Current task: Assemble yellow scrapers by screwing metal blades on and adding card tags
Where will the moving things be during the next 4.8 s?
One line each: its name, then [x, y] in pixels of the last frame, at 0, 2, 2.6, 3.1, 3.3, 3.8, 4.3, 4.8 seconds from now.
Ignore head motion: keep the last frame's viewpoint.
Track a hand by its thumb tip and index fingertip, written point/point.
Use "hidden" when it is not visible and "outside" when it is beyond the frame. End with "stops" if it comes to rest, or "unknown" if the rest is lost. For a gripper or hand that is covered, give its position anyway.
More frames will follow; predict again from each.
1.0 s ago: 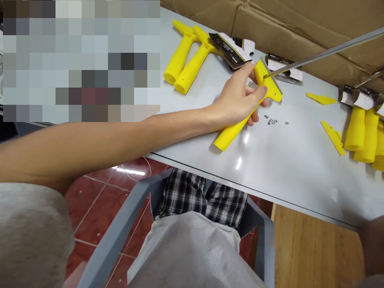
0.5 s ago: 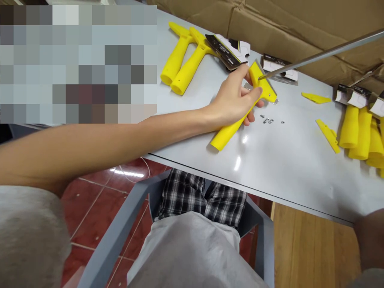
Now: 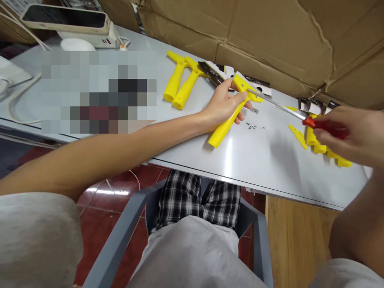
yellow scraper with metal blade: [233, 112] [278, 92] [270, 94] [279, 90] [277, 95] [272, 95] [300, 87] [294, 87]
black and white card tag: [259, 86] [261, 79] [251, 104] [252, 107] [251, 102] [251, 104] [254, 107] [257, 101]
left hand: [250, 92]/[244, 89] [252, 76]/[257, 76] [249, 118]/[244, 89] [241, 100]/[240, 90] [241, 96]/[237, 88] [249, 112]/[246, 111] [248, 114]/[248, 110] [254, 110]/[254, 105]
right hand: [307, 137]/[313, 133] [272, 92]/[268, 98] [267, 93]/[257, 101] [276, 89]/[266, 98] [277, 88]/[265, 97] [276, 88]/[261, 99] [304, 75]/[283, 89] [284, 83]/[271, 92]

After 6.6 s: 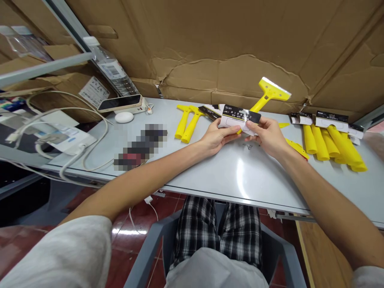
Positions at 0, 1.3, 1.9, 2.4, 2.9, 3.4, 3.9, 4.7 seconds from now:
yellow scraper with metal blade: [259, 106] [242, 130] [248, 134] [237, 145] [238, 153] [228, 165] [231, 158] [231, 159]
black and white card tag: [240, 119] [249, 116] [257, 109] [240, 120] [234, 128] [226, 142] [232, 138] [231, 139]
left hand: [241, 127]/[233, 120] [247, 130]/[245, 128] [253, 146]/[249, 139] [238, 117]/[234, 120] [229, 129]/[227, 120] [222, 139]/[221, 138] [226, 127]/[226, 123] [217, 166]/[216, 149]
right hand: [246, 123]/[246, 121] [248, 121]/[258, 115] [258, 114]/[270, 108] [236, 133]/[242, 120] [232, 138]/[245, 116] [232, 148]/[231, 141] [240, 143]/[238, 135] [245, 173]/[250, 154]

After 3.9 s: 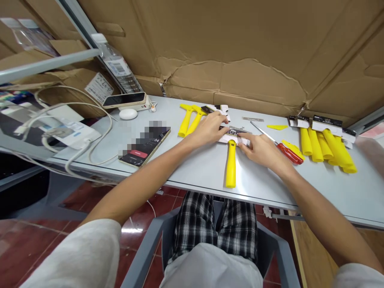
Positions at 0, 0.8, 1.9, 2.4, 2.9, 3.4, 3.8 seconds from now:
yellow scraper with metal blade: [232, 157] [231, 157] [247, 157] [335, 141] [333, 148] [363, 121] [324, 147]
black and white card tag: [233, 138] [232, 139] [238, 133] [324, 121] [319, 126] [352, 101] [314, 124]
bunch of tagged yellow scrapers: [331, 139] [331, 139] [331, 139] [331, 139] [331, 139] [363, 122] [323, 146]
left hand: [228, 127]/[228, 123] [218, 164]/[217, 148] [216, 161]/[218, 149] unknown
right hand: [241, 143]/[238, 135] [245, 171]/[250, 154] [246, 142]/[243, 137] [326, 127]/[331, 121] [311, 139]/[327, 126] [351, 106]/[368, 106] [313, 133]/[318, 122]

